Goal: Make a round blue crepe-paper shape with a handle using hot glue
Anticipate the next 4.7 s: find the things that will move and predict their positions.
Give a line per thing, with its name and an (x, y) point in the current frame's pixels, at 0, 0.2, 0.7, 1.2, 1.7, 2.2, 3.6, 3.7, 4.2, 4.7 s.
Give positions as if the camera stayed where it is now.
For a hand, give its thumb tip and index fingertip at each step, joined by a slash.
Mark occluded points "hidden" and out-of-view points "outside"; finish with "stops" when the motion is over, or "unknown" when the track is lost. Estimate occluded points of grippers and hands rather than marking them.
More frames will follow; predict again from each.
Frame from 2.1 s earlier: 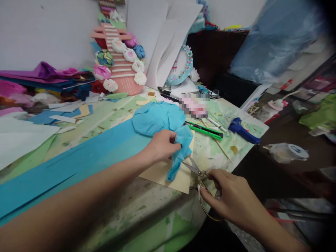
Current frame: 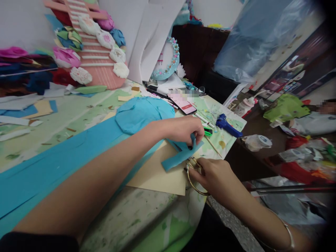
gold-handled scissors: (192, 165) (193, 166) (195, 171) (195, 170) (198, 169) (201, 150) (182, 130) (174, 134) (178, 140) (178, 140)
round blue crepe-paper shape with handle: (145, 115) (145, 114) (147, 115) (149, 117) (149, 117) (150, 122) (52, 234) outside outside outside
small blue crepe-paper scrap: (183, 153) (185, 156) (191, 156) (194, 154) (196, 153) (151, 92) (102, 109) stops
left hand: (188, 145)/(196, 150) (190, 145)/(197, 149) (197, 144)/(202, 146) (202, 144)/(207, 145) (203, 141)/(208, 140) (149, 81)/(148, 76) (136, 157)/(137, 145) (122, 172)/(123, 156) (126, 169)/(132, 147) (120, 171)/(132, 156)
right hand: (191, 168)/(200, 174) (190, 166)/(201, 172) (192, 162)/(202, 167) (192, 157)/(195, 160) (192, 155)/(195, 159) (196, 152)/(212, 161) (178, 129)/(181, 135) (177, 139)/(184, 143) (161, 157)/(153, 159) (148, 159)/(146, 163)

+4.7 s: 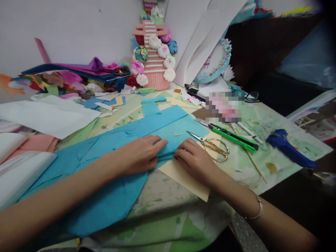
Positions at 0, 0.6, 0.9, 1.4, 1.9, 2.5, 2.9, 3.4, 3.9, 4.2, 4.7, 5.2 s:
dark blue hot glue gun: (286, 146) (286, 146) (281, 141) (285, 142) (283, 151) (213, 156) (211, 158) (192, 168) (181, 162) (184, 161) (198, 162) (175, 168)
round blue crepe-paper shape with handle: (102, 193) (98, 190) (89, 190) (84, 182) (113, 180) (105, 184) (104, 184) (101, 174) (102, 169) (101, 170) (101, 171) (99, 172)
left hand: (155, 156)/(166, 148) (153, 155)/(166, 136) (150, 154)/(168, 134) (155, 147)/(167, 135) (159, 154)/(167, 144) (158, 152)/(162, 154) (154, 150)/(162, 151) (153, 149)/(160, 143) stops
right hand: (179, 154)/(176, 157) (192, 158)/(187, 157) (272, 145)/(295, 137) (279, 152)/(290, 150) (276, 167)/(282, 153) (209, 168)/(208, 166) (203, 169)/(205, 172) (191, 178)/(193, 178) (181, 169)/(185, 172) (183, 169)/(189, 173) (196, 169)/(200, 173) (180, 175)/(182, 175)

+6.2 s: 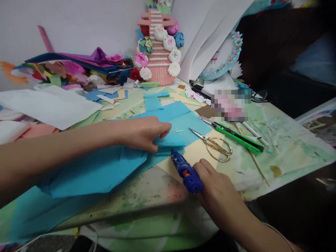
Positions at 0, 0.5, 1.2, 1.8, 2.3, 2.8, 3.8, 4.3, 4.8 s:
dark blue hot glue gun: (187, 172) (198, 175) (200, 176) (250, 163) (291, 153) stops
round blue crepe-paper shape with handle: (97, 168) (100, 171) (101, 173) (102, 175) (108, 177) (107, 177) (114, 175) (113, 176) (113, 165)
left hand: (153, 145)/(160, 140) (151, 147)/(159, 141) (150, 148)/(157, 144) (150, 148)/(156, 144) (151, 148)/(157, 145) (154, 149)/(159, 145) (156, 149)/(158, 148) (162, 161)/(161, 157) (163, 154)/(162, 157)
right hand: (195, 177)/(194, 181) (208, 181)/(206, 185) (206, 180)/(207, 184) unknown

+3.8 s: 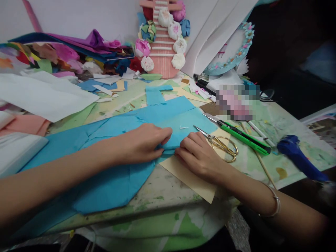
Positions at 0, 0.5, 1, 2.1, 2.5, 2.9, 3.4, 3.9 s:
round blue crepe-paper shape with handle: (113, 175) (112, 177) (112, 165) (124, 148) (124, 146) stops
left hand: (159, 147)/(162, 146) (167, 161)/(165, 156) (167, 153)/(165, 155) (167, 157)/(164, 160) (166, 157)/(166, 160) (165, 158)/(167, 162) (169, 158)/(164, 162) (166, 160)/(166, 164)
right hand: (178, 153)/(181, 156) (178, 152)/(180, 154) (190, 150)/(189, 152) (195, 157)/(191, 159) (193, 158)/(189, 157) (193, 159)/(189, 160) (194, 158)/(191, 159) (195, 162)/(191, 160)

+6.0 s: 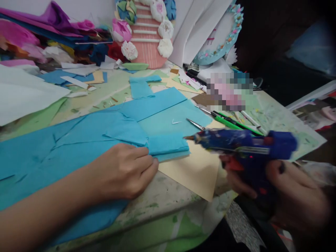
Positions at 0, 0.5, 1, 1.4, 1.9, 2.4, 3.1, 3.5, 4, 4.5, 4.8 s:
dark blue hot glue gun: hidden (194, 162) (188, 159) (195, 159) (215, 161) (205, 170) (190, 190) (200, 190) (217, 188) (204, 194) (192, 193)
left hand: (152, 165)/(147, 172) (151, 165)/(149, 171) (151, 168)/(145, 175) (152, 167)/(144, 176) (151, 166)/(144, 175) (152, 166)/(145, 176) (152, 168)/(145, 175) (151, 165)/(146, 175) (152, 165)/(148, 172) (151, 166)/(146, 174) (154, 178)/(162, 175)

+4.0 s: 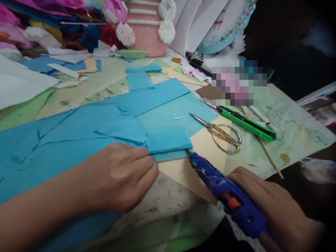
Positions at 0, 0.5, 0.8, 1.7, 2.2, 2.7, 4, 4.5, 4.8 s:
dark blue hot glue gun: (226, 193) (212, 202) (199, 201) (196, 201) (197, 202) (196, 202) (194, 199) (197, 202) (202, 202)
round blue crepe-paper shape with handle: (88, 153) (87, 153) (86, 154) (86, 161) stops
left hand: (151, 167)/(148, 174) (151, 168)/(146, 176) (154, 185)/(164, 178) (155, 202)/(196, 205) (155, 214)/(198, 224) unknown
right hand: (238, 214)/(222, 187) (233, 214)/(214, 182) (219, 210)/(201, 181) (212, 206)/(198, 182) (210, 200)/(195, 182) (210, 200)/(196, 183) (208, 199)/(195, 183) (214, 203)/(199, 184) (221, 206)/(203, 186)

